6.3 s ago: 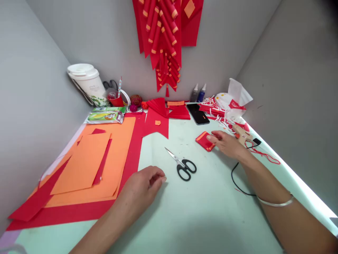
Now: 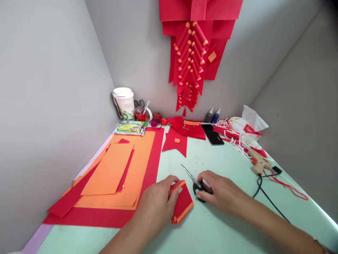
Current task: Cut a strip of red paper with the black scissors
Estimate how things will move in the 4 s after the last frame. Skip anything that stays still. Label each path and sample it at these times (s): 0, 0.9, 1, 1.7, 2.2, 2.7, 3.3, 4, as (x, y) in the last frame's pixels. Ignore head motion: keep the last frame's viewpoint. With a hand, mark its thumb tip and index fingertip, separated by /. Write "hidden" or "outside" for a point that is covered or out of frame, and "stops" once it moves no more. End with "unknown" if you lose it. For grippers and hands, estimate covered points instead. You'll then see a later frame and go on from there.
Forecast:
black-handled scissors: (196, 183) (215, 159) stops
stack of red cards with orange edges: (181, 202) (201, 187) (200, 186) (200, 183) (197, 186) (193, 188) (208, 143) (190, 153)
red tube with white tip: (206, 185) (212, 186) (212, 186) (209, 189) (211, 192) (210, 194) (218, 144) (201, 150)
left hand: (180, 185)/(181, 185) (191, 193)/(185, 177) (189, 193)/(184, 176) (184, 186)/(187, 186) (185, 186)/(186, 191) (185, 188)/(185, 196) (185, 198)/(186, 195) (186, 199)/(187, 198)
right hand: (201, 190)/(200, 184) (199, 185)/(197, 181) (200, 184)/(198, 181) (198, 190)/(195, 184) (198, 185)/(194, 179) (196, 185)/(192, 179) (210, 141)/(210, 144) (192, 149)/(193, 144)

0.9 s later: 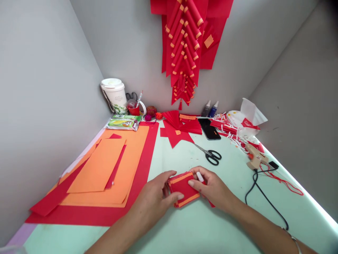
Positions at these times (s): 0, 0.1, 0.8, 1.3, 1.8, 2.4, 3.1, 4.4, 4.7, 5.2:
stack of red cards with orange edges: (184, 189) (184, 188) (184, 185) (179, 188) (174, 191) (201, 139) (179, 150) (135, 156) stops
red tube with white tip: (203, 183) (203, 183) (200, 187) (202, 190) (200, 192) (213, 140) (194, 146) hidden hidden hidden
narrow orange paper sheet: (99, 165) (99, 165) (99, 165) (99, 165) (99, 165) (99, 165) (99, 165) (94, 173) (113, 149) (120, 161)
left hand: (180, 192)/(176, 175) (178, 191)/(174, 173) (173, 185)/(177, 183) (174, 184)/(176, 189) (174, 187)/(175, 194) (174, 196)/(176, 193) (175, 198)/(177, 196) (177, 208)/(179, 202) (178, 210)/(179, 202) (178, 211)/(180, 202)
right hand: (190, 183)/(188, 179) (191, 181)/(189, 178) (188, 188)/(186, 181) (188, 183)/(185, 176) (186, 182)/(183, 177) (204, 136)/(205, 139) (185, 145)/(187, 139) (114, 144)/(119, 144) (131, 133)/(133, 135) (133, 139)/(136, 139)

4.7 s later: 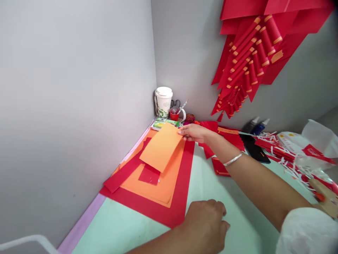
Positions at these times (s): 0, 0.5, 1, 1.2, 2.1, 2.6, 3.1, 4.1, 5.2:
narrow orange paper sheet: (163, 147) (169, 159) (138, 161) stops
red paper rectangle: (150, 174) (150, 174) (150, 174) (157, 158) (153, 161) (150, 163) (170, 159) (224, 186) (221, 182)
thin white paper strip: hidden hidden (154, 174) (154, 174) (154, 174) (150, 169) (155, 164) stops
right hand: (177, 135)/(177, 137) (179, 141)/(182, 142) (164, 145)/(164, 146) (163, 149)/(165, 148) unknown

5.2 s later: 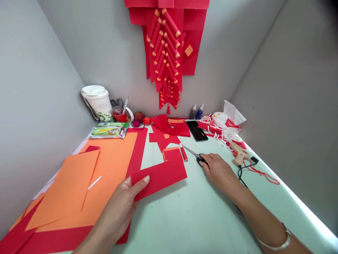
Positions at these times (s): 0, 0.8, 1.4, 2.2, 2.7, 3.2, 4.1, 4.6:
black-handled scissors: (198, 157) (194, 167) (185, 180) stops
red paper rectangle: (159, 178) (153, 175) (144, 169) (140, 167) (141, 167) (144, 168) stops
left hand: (152, 178)/(151, 168) (146, 175)/(146, 166) (136, 171)/(135, 163) (133, 170)/(130, 163) (134, 170)/(128, 176) (136, 169)/(135, 166) (138, 169)/(136, 164) (137, 170)/(135, 163)
right hand: (204, 163)/(200, 157) (200, 174)/(192, 157) (187, 184)/(181, 174) (183, 190)/(177, 176) (184, 193)/(177, 177) (184, 191)/(178, 176) stops

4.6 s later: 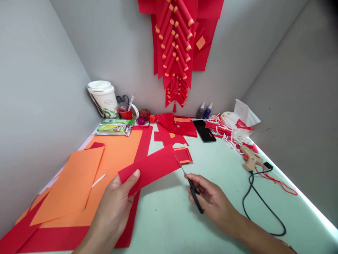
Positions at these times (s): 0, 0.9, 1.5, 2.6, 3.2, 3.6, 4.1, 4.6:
red paper rectangle: (150, 169) (152, 170) (153, 171) (156, 173) (158, 174) (157, 176) stops
left hand: (142, 171)/(140, 162) (144, 172)/(141, 164) (144, 173)/(143, 164) (147, 176)/(145, 161) (147, 174)/(149, 163) (146, 174)/(148, 164) (145, 178)/(144, 183) (147, 174)/(140, 197)
right hand: (193, 194)/(185, 178) (191, 195)/(185, 178) (193, 192)/(186, 176) (194, 190)/(187, 175) stops

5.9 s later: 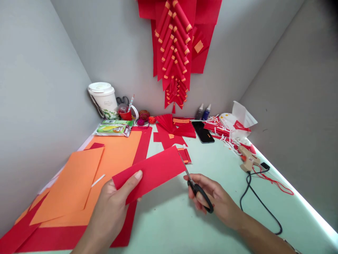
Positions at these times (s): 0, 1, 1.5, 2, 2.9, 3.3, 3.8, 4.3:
red paper rectangle: (151, 174) (146, 170) (147, 171) (150, 168) stops
left hand: (143, 170)/(144, 183) (141, 171)/(142, 180) (141, 169)/(144, 176) (147, 170)/(148, 170) (145, 172)/(147, 165) stops

